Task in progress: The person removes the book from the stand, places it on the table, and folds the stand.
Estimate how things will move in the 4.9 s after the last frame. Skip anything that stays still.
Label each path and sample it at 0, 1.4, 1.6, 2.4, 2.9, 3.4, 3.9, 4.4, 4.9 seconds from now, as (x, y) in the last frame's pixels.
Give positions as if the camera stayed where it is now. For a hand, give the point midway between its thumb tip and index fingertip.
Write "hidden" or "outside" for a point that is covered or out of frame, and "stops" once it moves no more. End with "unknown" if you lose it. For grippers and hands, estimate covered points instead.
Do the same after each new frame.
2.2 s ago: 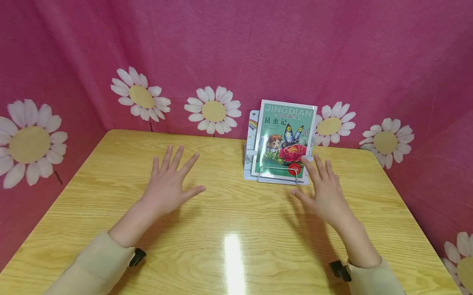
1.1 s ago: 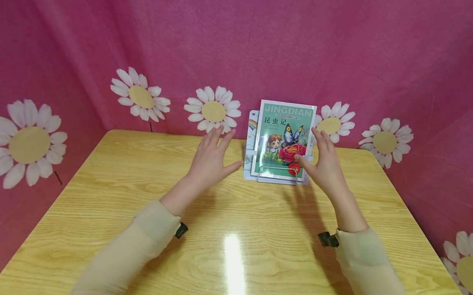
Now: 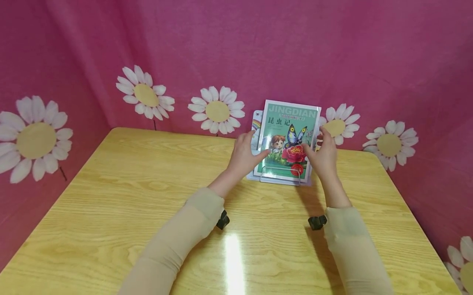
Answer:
green illustrated book: (287, 142) (289, 141) (288, 141) (292, 133) (295, 126) (299, 118) (303, 109) (303, 103) (306, 100)
left hand: (263, 140) (267, 140) (267, 139) (266, 135) (268, 129) (268, 123) (269, 116) (266, 110) (264, 107)
right hand: (312, 136) (311, 143) (312, 143) (315, 136) (318, 131) (322, 126) (325, 118) (325, 114) (328, 113)

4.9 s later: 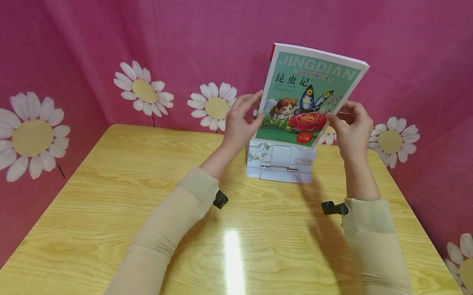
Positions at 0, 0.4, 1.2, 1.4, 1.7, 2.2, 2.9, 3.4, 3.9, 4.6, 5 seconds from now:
green illustrated book: (307, 97) (301, 97) (282, 104) (274, 110) (264, 118) (247, 134) (225, 155) (213, 166) (202, 171) (192, 174) (187, 175)
left hand: (265, 104) (259, 103) (238, 109) (233, 114) (225, 122) (213, 135) (199, 153) (189, 162) (181, 168) (173, 170) (171, 169)
right hand: (330, 109) (326, 115) (310, 123) (303, 127) (294, 132) (279, 140) (258, 155) (245, 159) (233, 162) (223, 165) (220, 167)

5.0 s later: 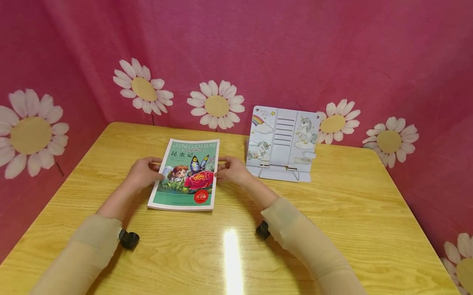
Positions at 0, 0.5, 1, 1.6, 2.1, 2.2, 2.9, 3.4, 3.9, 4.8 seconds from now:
left hand: (170, 167) (167, 167) (163, 167) (163, 167) (163, 158) (166, 155) (189, 147) (208, 145) (230, 147) (250, 150)
right hand: (219, 166) (216, 168) (211, 170) (211, 172) (214, 162) (214, 160) (234, 147) (274, 139) (305, 137) (319, 141)

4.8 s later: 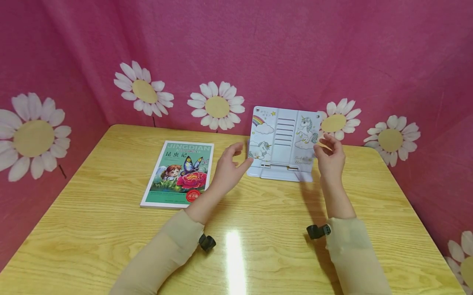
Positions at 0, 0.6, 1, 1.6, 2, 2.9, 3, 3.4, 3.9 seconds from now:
left hand: (250, 150) (253, 147) (255, 145) (255, 142) (253, 141) (252, 143) stops

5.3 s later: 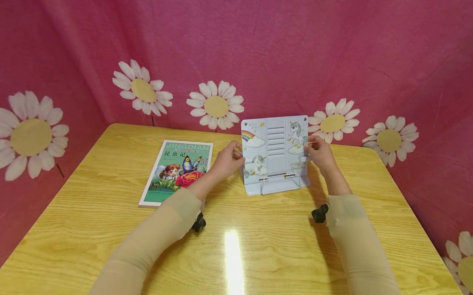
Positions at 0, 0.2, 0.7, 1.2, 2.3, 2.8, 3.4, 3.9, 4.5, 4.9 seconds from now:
pale blue unicorn book stand: (276, 154) (276, 156) (274, 158) (273, 160) (272, 162) (272, 162) (272, 162) (270, 163) stops
left hand: (246, 154) (245, 157) (245, 163) (245, 167) (241, 148) (243, 138) (243, 140) (242, 142) (240, 144) (240, 146)
right hand: (306, 143) (304, 144) (302, 144) (301, 145) (298, 142) (292, 145) (292, 145) (290, 144) (287, 143) (286, 143)

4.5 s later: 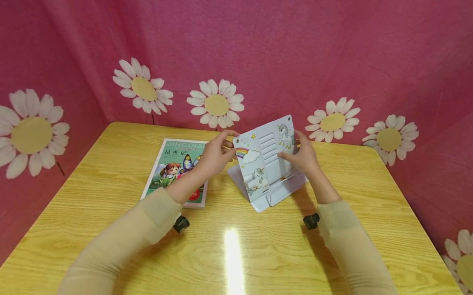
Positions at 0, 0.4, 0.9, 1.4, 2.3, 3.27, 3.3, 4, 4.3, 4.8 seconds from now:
pale blue unicorn book stand: (268, 162) (267, 163) (266, 164) (265, 165) (262, 167) (259, 169) stops
left hand: (241, 143) (240, 145) (239, 148) (239, 151) (238, 157) (237, 164) (237, 164) (238, 164) stops
right hand: (287, 142) (286, 142) (284, 142) (281, 142) (276, 143) (270, 143) (270, 143) (269, 146) (265, 152) (261, 161)

